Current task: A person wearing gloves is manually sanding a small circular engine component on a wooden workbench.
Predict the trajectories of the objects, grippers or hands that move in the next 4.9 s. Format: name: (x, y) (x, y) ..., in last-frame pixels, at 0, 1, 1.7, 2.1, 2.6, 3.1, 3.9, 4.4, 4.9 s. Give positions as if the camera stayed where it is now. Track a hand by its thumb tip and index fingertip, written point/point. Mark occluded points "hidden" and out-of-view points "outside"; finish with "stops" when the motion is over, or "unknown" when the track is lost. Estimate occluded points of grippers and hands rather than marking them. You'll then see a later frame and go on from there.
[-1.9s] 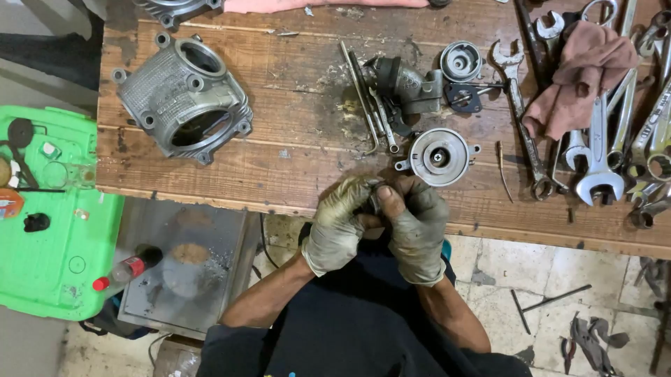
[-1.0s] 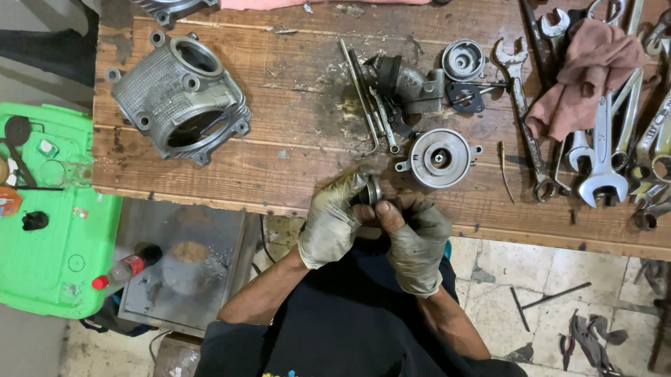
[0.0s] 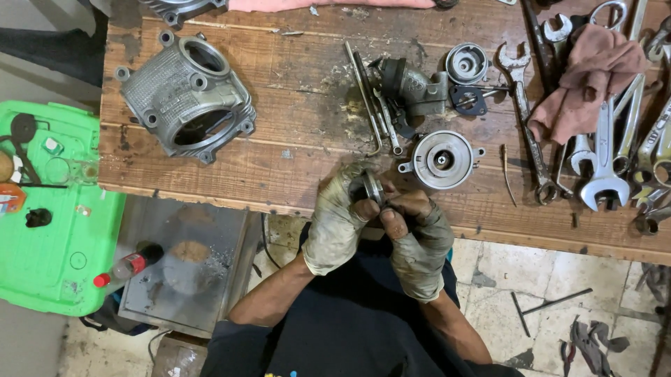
small dark piece of sandpaper: (388, 208) (383, 197) (386, 204) (386, 205) (388, 201) (379, 195) (405, 211) (399, 219) (384, 183)
left hand: (390, 204)/(383, 169) (389, 187)/(389, 171) (372, 181)/(382, 174) (367, 179)/(376, 173) (377, 187)/(387, 180) (381, 197)/(388, 185) (370, 174)/(383, 179) (363, 181)/(379, 184) (363, 165)/(368, 173)
right hand: (385, 204)/(391, 202) (385, 194)/(392, 194) (378, 200)/(388, 196) (373, 204)/(384, 197) (380, 201)/(390, 193) (386, 193)/(391, 194) (421, 195)/(419, 191) (399, 217)/(428, 220) (367, 194)/(402, 180)

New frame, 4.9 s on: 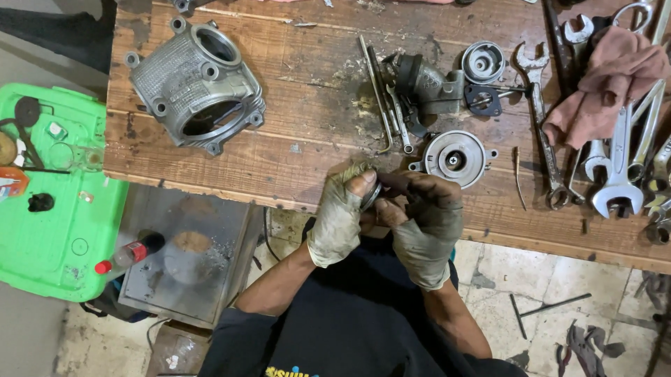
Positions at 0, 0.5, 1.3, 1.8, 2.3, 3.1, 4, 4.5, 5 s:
small dark piece of sandpaper: (394, 182) (387, 182) (387, 192) (383, 192) (387, 191) (384, 196) (380, 199) (373, 205) (397, 194)
left hand: (371, 162)/(376, 170) (378, 172)/(378, 188) (380, 180)/(381, 193) (381, 179)/(382, 195) (382, 181)/(371, 195) (383, 180)/(377, 190) (381, 179)/(380, 188) (376, 175)/(375, 183) (381, 185)/(366, 204)
right hand: (377, 193)/(413, 180) (386, 189)/(393, 182) (395, 198)/(393, 183) (396, 201)/(390, 182) (384, 192)/(392, 191) (398, 200)/(388, 193) (388, 207)/(387, 194) (375, 209)/(374, 196) (405, 185)/(410, 181)

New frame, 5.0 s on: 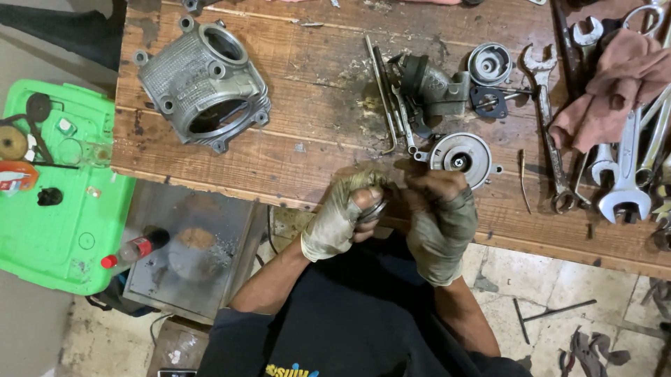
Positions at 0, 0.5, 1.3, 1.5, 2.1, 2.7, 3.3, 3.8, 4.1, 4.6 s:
small round metal cap: (372, 206) (368, 202) (364, 204) (363, 201) (362, 199) (366, 195) (369, 197) (373, 205) (365, 197) (369, 193)
small dark piece of sandpaper: (401, 195) (383, 198) (373, 205) (371, 204) (370, 206) (398, 188) (395, 196) (397, 198) (403, 195) (384, 186)
left hand: (385, 186)/(370, 204) (380, 178)/(375, 192) (368, 169)/(371, 191) (382, 217)/(386, 196) (377, 179)/(378, 187) (370, 165)/(376, 188) (377, 181)/(379, 187) (408, 238)/(409, 208) (389, 209)/(388, 169) (381, 201)/(378, 185)
right hand: (409, 185)/(414, 182) (399, 199)/(387, 191) (379, 218)/(371, 199) (372, 224)/(378, 203) (372, 215)/(378, 199) (404, 194)/(407, 185) (389, 198)/(399, 195) (390, 198)/(397, 193) (399, 199)/(409, 195) (388, 187)/(392, 186)

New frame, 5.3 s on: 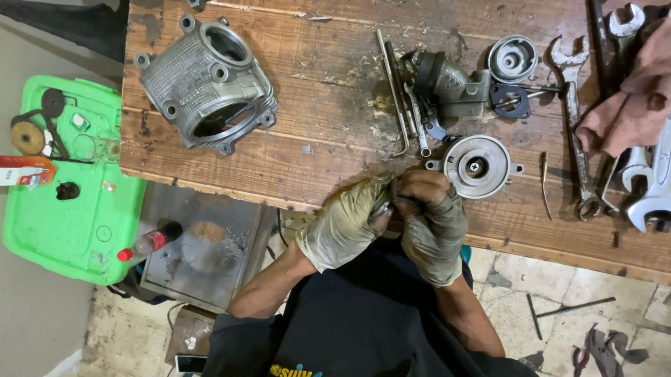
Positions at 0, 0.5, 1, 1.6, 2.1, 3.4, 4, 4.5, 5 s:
small dark piece of sandpaper: (393, 191) (382, 195) (379, 197) (391, 190) (389, 191) (392, 190) (379, 198) (382, 196) (384, 196)
right hand: (396, 190)/(398, 190) (390, 212)/(382, 198) (373, 228)/(369, 208) (394, 210)/(389, 187) (401, 206)/(390, 188) (393, 200)/(389, 185) (388, 232)/(373, 207) (399, 223)/(412, 223) (378, 225)/(385, 202)

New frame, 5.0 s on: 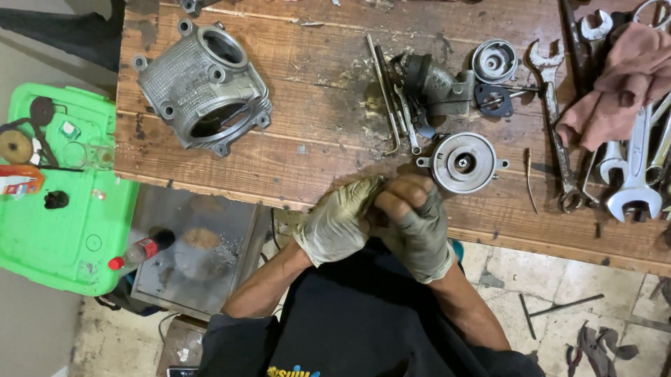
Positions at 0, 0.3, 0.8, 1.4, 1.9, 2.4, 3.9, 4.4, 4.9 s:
small dark piece of sandpaper: (376, 194) (382, 193) (383, 196) (375, 198) (374, 196) (396, 189) (379, 188) (375, 194) (375, 195)
left hand: (384, 216)/(386, 188) (383, 213)/(381, 176) (381, 222)/(385, 177) (381, 219)/(385, 177) (382, 216)/(386, 175) (385, 205)/(386, 171) (334, 191)/(339, 163) (337, 193)/(343, 166) (336, 195)/(341, 167)
right hand: (371, 222)/(378, 200) (393, 203)/(383, 187) (392, 206)/(384, 189) (383, 227)/(375, 206) (378, 228)/(371, 207) (422, 189)/(409, 182) (391, 205)/(390, 197) (384, 208)/(377, 192) (380, 221)/(376, 196)

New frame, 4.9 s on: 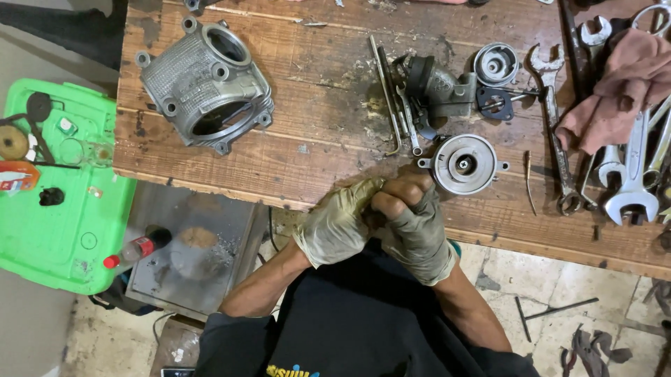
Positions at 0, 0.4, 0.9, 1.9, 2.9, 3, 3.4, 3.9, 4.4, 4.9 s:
small dark piece of sandpaper: (375, 197) (384, 195) (376, 197) (385, 196) (372, 197) (379, 197) (379, 193) (359, 204) (376, 196) (380, 196)
left hand: (336, 197)/(341, 169) (339, 198)/(343, 171) (340, 200)/(343, 172) (346, 201)/(347, 172) (388, 217)/(387, 175) (388, 219)/(386, 176) (391, 214)/(391, 173) (369, 206)/(379, 190) (380, 192)/(385, 181) (386, 199)/(385, 178)
right hand: (380, 223)/(377, 198) (388, 200)/(386, 184) (389, 199)/(381, 199) (404, 192)/(387, 191) (380, 225)/(368, 206) (386, 196)/(375, 196) (389, 187)/(387, 199) (361, 225)/(353, 214) (392, 214)/(384, 201) (382, 210)/(381, 194)

